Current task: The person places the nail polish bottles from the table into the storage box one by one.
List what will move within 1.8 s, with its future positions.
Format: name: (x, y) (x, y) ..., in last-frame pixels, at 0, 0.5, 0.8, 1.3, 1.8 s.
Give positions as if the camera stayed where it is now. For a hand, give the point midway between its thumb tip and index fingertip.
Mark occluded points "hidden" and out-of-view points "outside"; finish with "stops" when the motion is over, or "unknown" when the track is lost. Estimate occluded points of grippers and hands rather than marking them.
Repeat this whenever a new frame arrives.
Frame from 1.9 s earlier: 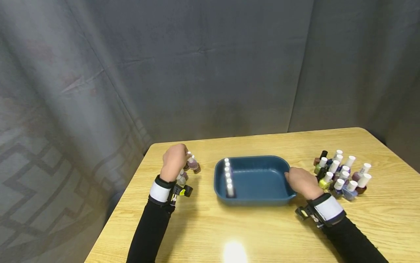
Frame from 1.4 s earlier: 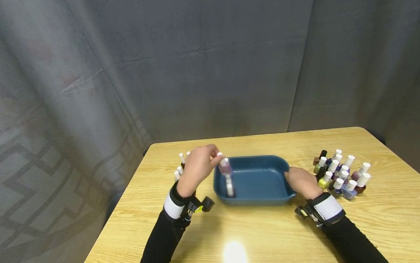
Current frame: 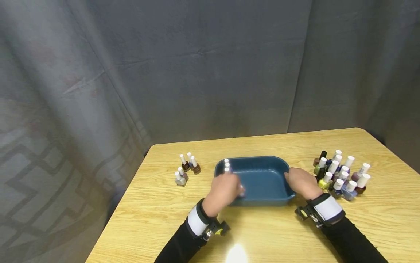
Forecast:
left hand: (244, 193) (245, 192) (245, 186) (209, 154) (195, 159)

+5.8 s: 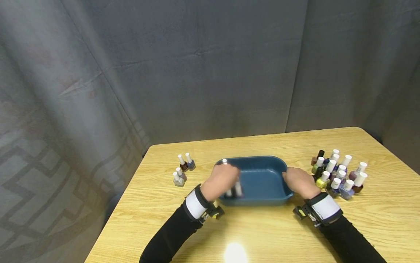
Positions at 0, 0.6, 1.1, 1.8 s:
left hand: (240, 184) (241, 187) (243, 191) (200, 154)

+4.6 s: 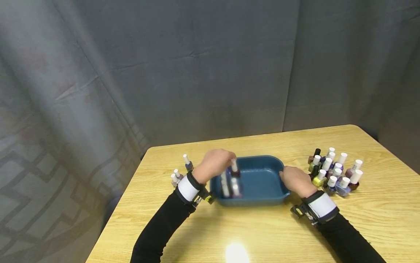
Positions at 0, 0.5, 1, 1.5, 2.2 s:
left hand: (235, 165) (235, 173) (235, 177) (234, 177) (196, 144)

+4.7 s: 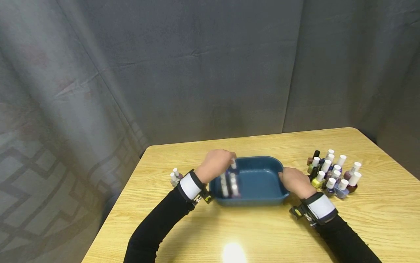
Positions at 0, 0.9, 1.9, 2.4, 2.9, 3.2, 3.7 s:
dusty purple nail polish bottle: (178, 175) (178, 175) (178, 175) (178, 175) (178, 175) (181, 176) (192, 160)
left hand: (234, 162) (235, 173) (223, 162) (183, 164) (177, 172) (179, 171) (191, 156)

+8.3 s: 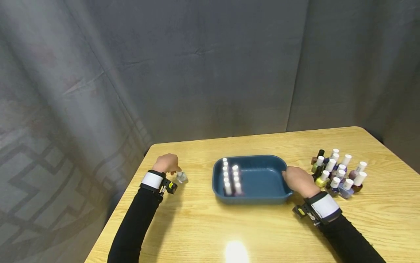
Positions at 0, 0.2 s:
silver glitter nail polish bottle: (182, 177) (187, 167)
left hand: (178, 173) (184, 165)

